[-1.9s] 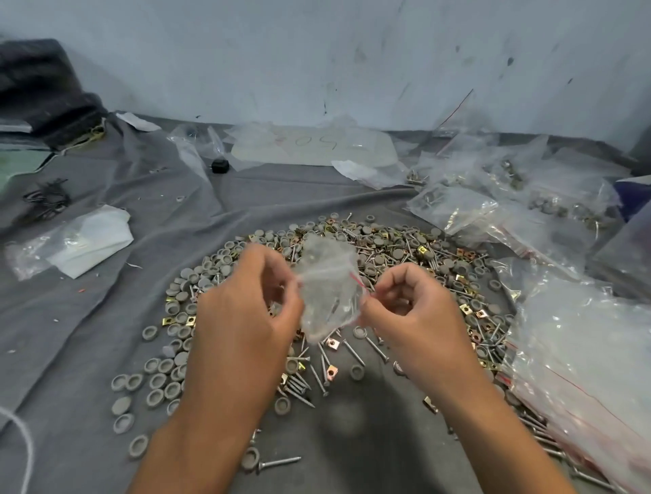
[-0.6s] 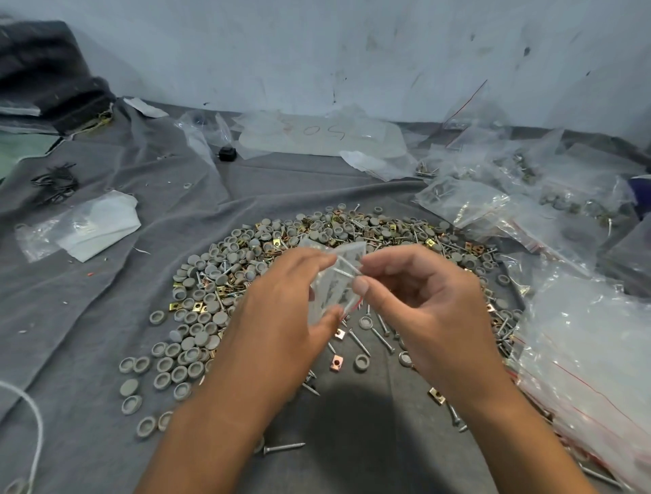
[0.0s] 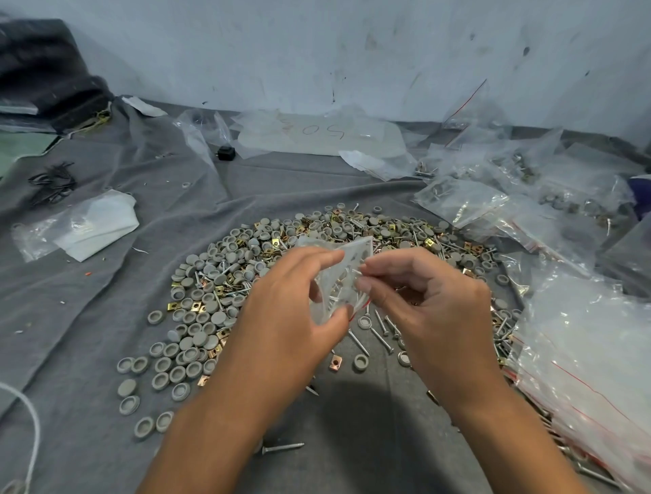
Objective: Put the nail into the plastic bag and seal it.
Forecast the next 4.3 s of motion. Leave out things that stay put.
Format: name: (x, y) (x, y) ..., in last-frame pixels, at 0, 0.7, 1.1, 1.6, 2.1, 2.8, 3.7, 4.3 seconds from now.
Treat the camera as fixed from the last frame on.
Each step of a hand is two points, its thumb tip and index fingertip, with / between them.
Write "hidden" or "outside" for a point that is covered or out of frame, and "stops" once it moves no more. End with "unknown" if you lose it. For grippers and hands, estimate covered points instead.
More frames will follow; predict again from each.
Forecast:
clear zip bag with red strip: (338, 277) (324, 251) (277, 207) (318, 265) (325, 281) (325, 286) (322, 281) (318, 281)
bunch of silver nails: (381, 339) (378, 335) (390, 325) (387, 330) (392, 330) (379, 265) hidden hidden
bunch of silver nails: hidden hidden hidden hidden hidden (384, 337) (379, 340) (372, 329)
left hand: (352, 310)/(348, 252) (320, 284)/(314, 226) (280, 231)/(240, 186) (316, 303)/(316, 245) (331, 314)/(337, 256) (347, 320)/(343, 258) (339, 310)/(327, 245) (338, 309)/(325, 244)
right hand: (359, 284)/(366, 263) (381, 334)/(382, 321) (385, 327)/(388, 303) (400, 326)/(391, 320) (380, 328)/(392, 325) (364, 270)/(358, 264) (379, 338)/(376, 323) (372, 327)/(370, 320)

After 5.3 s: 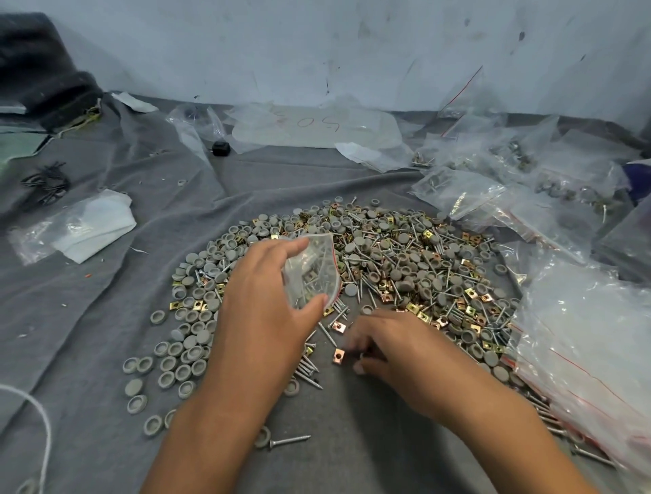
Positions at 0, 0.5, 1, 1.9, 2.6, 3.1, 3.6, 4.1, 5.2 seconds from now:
clear zip bag with red strip: (311, 270) (303, 267) (311, 273) (319, 277) stops
grey plastic caps: (363, 355) (367, 288) (350, 238) hidden hidden hidden hidden hidden hidden
grey plastic caps: hidden hidden hidden hidden (402, 290) (343, 253) hidden hidden hidden
left hand: (330, 298)/(309, 236) (321, 291)/(299, 233) (324, 299)/(309, 241) (344, 306)/(329, 237) (343, 303)/(325, 238) (343, 307)/(327, 244) (342, 306)/(325, 239) stops
right hand: (347, 361)/(343, 346) (365, 279)/(360, 288) (346, 240)/(349, 237) (396, 281)/(401, 260) (402, 294)/(389, 276) (342, 268)/(348, 249) (406, 251)/(404, 248) (399, 309)/(395, 300) (403, 336)/(393, 317)

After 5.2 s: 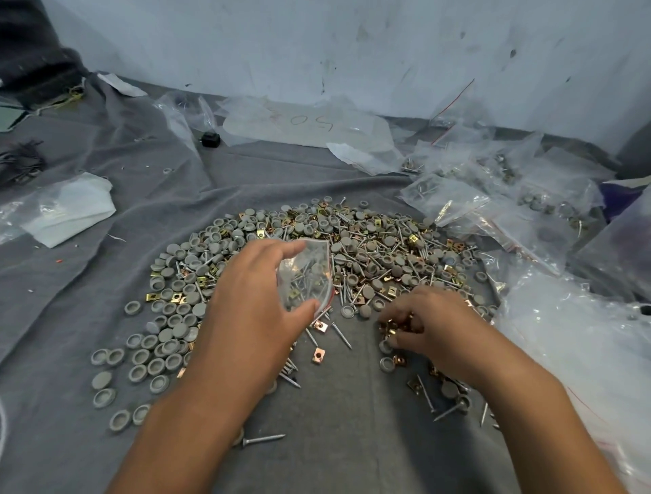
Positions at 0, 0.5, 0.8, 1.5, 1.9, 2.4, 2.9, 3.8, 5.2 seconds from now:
brass square clips: (391, 326) (399, 332) (390, 320) (328, 273) hidden hidden hidden hidden hidden
copper square clips: (318, 355) (318, 355) (318, 355) (318, 355) (318, 355) (315, 344) (324, 339) (318, 274) hidden
left hand: (323, 303)/(309, 236) (327, 305)/(312, 237) (327, 306)/(313, 238) (334, 307)/(325, 247) (315, 298)/(304, 236) (316, 296)/(302, 235) (319, 296)/(303, 236) (326, 303)/(315, 243) (326, 300)/(313, 234)
right hand: (384, 338)/(375, 319) (389, 341)/(379, 321) (385, 335)/(388, 324) (328, 271)/(331, 261) (320, 330)/(329, 320) (310, 343)/(311, 334) (316, 334)/(318, 331) (322, 271)/(324, 259) (384, 328)/(380, 316)

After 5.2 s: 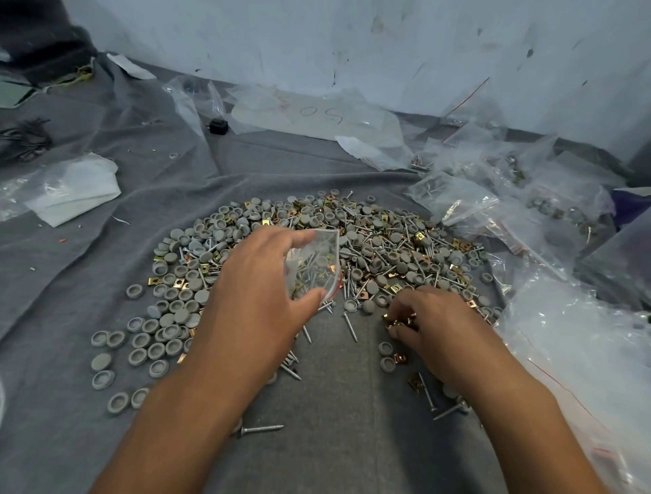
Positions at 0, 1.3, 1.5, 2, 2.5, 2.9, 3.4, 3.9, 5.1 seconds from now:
clear zip bag with red strip: (313, 265) (312, 268) (313, 267) (365, 260) (366, 268) (386, 267) (385, 268) (387, 278) (407, 281)
brass square clips: (395, 323) (329, 271) (339, 266) hidden hidden hidden hidden hidden hidden
left hand: (331, 293)/(321, 225) (332, 287)/(330, 240) (331, 294)/(330, 241) (351, 310)/(363, 226) (336, 262)/(310, 213) (325, 246)/(296, 205) (329, 254)/(290, 219) (371, 263)/(324, 220) (334, 251)/(354, 203)
right hand: (387, 324)/(383, 312) (334, 281)/(331, 265) (341, 271)/(343, 257) (393, 243)/(381, 212) (401, 241)/(391, 237) (427, 232)/(411, 227) (429, 236)/(412, 233) (392, 247)/(391, 240) (438, 240)/(424, 210)

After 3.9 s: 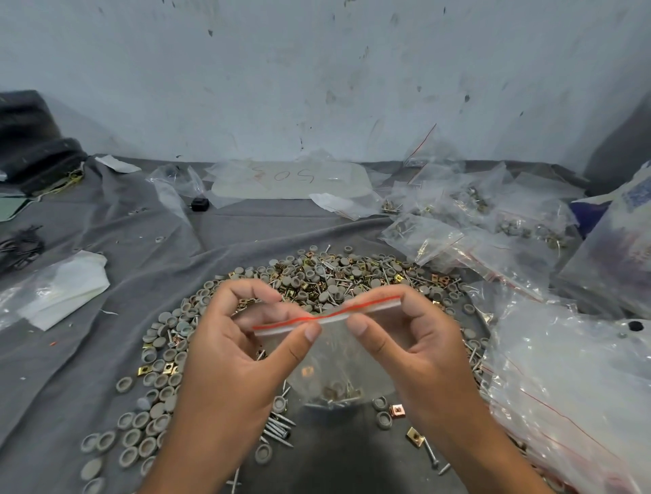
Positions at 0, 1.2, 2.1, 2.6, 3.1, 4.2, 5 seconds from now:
clear zip bag with red strip: (332, 354) (344, 357) (328, 360) (457, 201) (448, 179) stops
clear zip bag with red strip: hidden hidden hidden hidden (574, 381) (317, 327) (310, 309)
left hand: (332, 331)/(284, 298) (297, 325)/(308, 278) (328, 337)/(295, 300) (270, 303)/(258, 274) (270, 302)/(260, 276) (289, 296)/(295, 298) (310, 339)/(307, 330)
right hand: (349, 312)/(349, 304) (390, 298)/(374, 272) (344, 354)/(340, 337) (468, 197)/(468, 202) (542, 402)/(550, 367) (374, 281)/(330, 291) (310, 325)/(314, 319)

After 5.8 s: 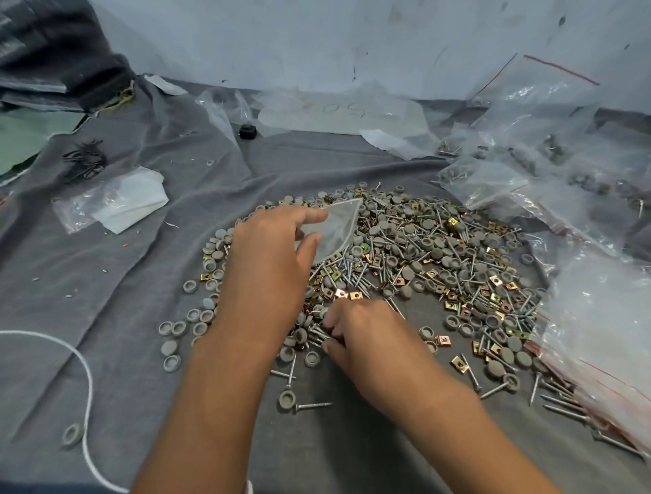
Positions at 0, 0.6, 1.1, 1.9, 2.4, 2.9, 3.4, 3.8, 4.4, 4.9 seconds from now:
clear zip bag with red strip: (331, 230) (340, 244) (363, 266) (352, 245) (348, 254) (354, 266) (271, 161) (301, 238) (302, 247) (313, 257)
bunch of silver nails: (323, 334) (364, 320) (381, 256) hidden hidden hidden hidden hidden hidden hidden
bunch of silver nails: hidden (364, 352) (364, 352) (362, 358) (406, 266) (378, 260) hidden hidden hidden hidden
bunch of silver nails: hidden (351, 344) (351, 344) (351, 344) (351, 344) (351, 344) (348, 350) (351, 347) (347, 350) (335, 260)
left hand: (319, 233)/(325, 206) (350, 267)/(342, 214) (376, 293)/(369, 233) (365, 270)/(351, 211) (359, 281)/(349, 218) (373, 290)/(369, 227) (303, 193)/(235, 132) (310, 266)/(299, 202) (308, 273)/(299, 211) (318, 285)/(309, 219)
right hand: (327, 330)/(328, 318) (363, 313)/(367, 324) (388, 265)/(392, 253) (370, 338)/(364, 336) (405, 273)/(404, 281) (373, 259)/(374, 239) (352, 337)/(355, 331) (360, 333)/(364, 326) (350, 346)/(355, 343) (343, 268)/(340, 271)

